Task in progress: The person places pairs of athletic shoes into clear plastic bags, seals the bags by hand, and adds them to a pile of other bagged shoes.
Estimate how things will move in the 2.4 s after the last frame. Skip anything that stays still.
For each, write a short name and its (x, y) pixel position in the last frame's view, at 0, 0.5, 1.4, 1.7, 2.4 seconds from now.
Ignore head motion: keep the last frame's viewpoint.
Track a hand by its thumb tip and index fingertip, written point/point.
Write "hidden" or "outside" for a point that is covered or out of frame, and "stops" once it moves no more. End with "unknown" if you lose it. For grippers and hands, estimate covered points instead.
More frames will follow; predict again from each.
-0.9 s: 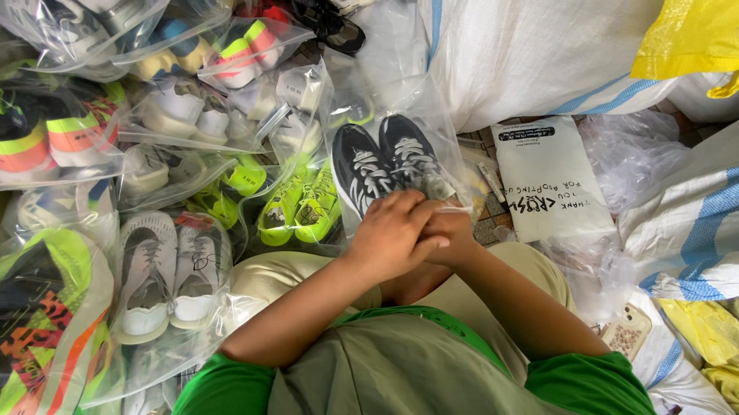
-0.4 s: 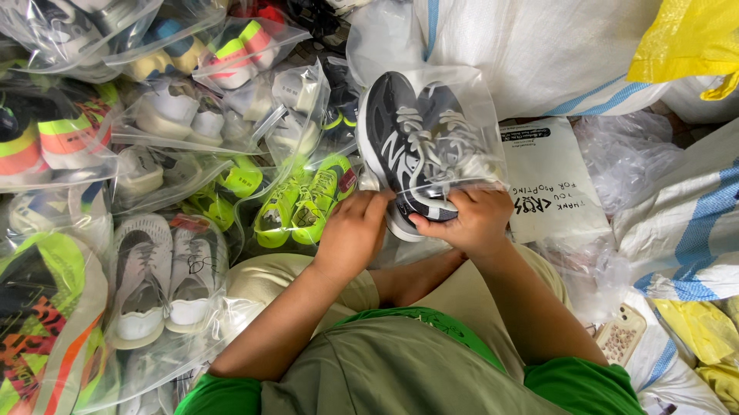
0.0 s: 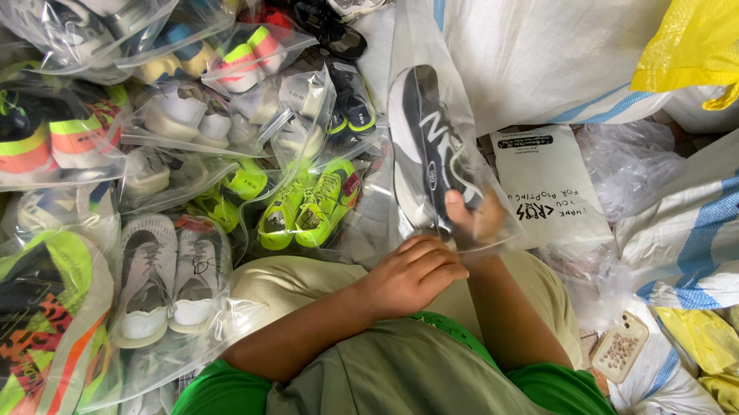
pair of black and grey sneakers: (432, 150) (459, 150) (407, 174) stops
clear plastic zip bag: (434, 156) (453, 156) (414, 188) (418, 202) (417, 192)
left hand: (457, 275)/(465, 271) (454, 257)/(440, 261) (404, 282)/(404, 276) (393, 235)/(370, 234) (393, 222)/(372, 223)
right hand: (434, 193)/(455, 186) (516, 173)/(520, 170) (406, 180)/(410, 186) (405, 254)/(408, 253) (446, 204)/(464, 206)

